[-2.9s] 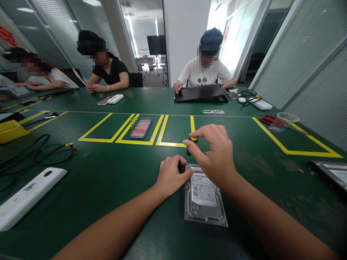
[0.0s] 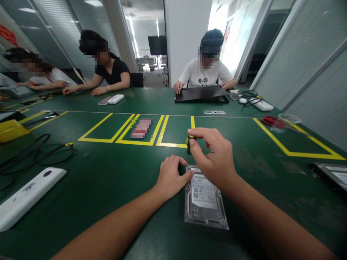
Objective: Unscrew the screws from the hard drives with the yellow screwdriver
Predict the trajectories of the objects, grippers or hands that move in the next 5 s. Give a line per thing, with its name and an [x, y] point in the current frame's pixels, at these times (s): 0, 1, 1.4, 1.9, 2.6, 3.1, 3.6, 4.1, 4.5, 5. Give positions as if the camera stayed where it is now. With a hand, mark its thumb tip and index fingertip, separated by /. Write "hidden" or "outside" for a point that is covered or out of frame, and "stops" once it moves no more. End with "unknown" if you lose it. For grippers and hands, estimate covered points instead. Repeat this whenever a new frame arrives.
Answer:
right hand: [195, 141]/[188, 135] [193, 139]/[188, 135] [195, 139]/[188, 135] [190, 141]/[187, 136] [187, 143]/[186, 136] [189, 143]/[186, 136] [187, 143]/[186, 137] [192, 140]/[188, 136] [190, 141]/[188, 137] [190, 142]/[189, 137]

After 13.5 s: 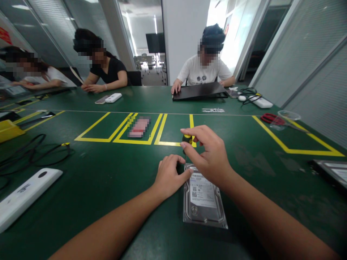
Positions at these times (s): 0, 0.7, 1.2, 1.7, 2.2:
yellow and black screwdriver: [187, 145] [187, 144] [187, 144] [186, 143] [200, 131]
right hand: [185, 143]/[181, 133] [188, 141]/[182, 130] [186, 145]/[182, 128] [185, 148]/[186, 144] [197, 137]/[199, 134]

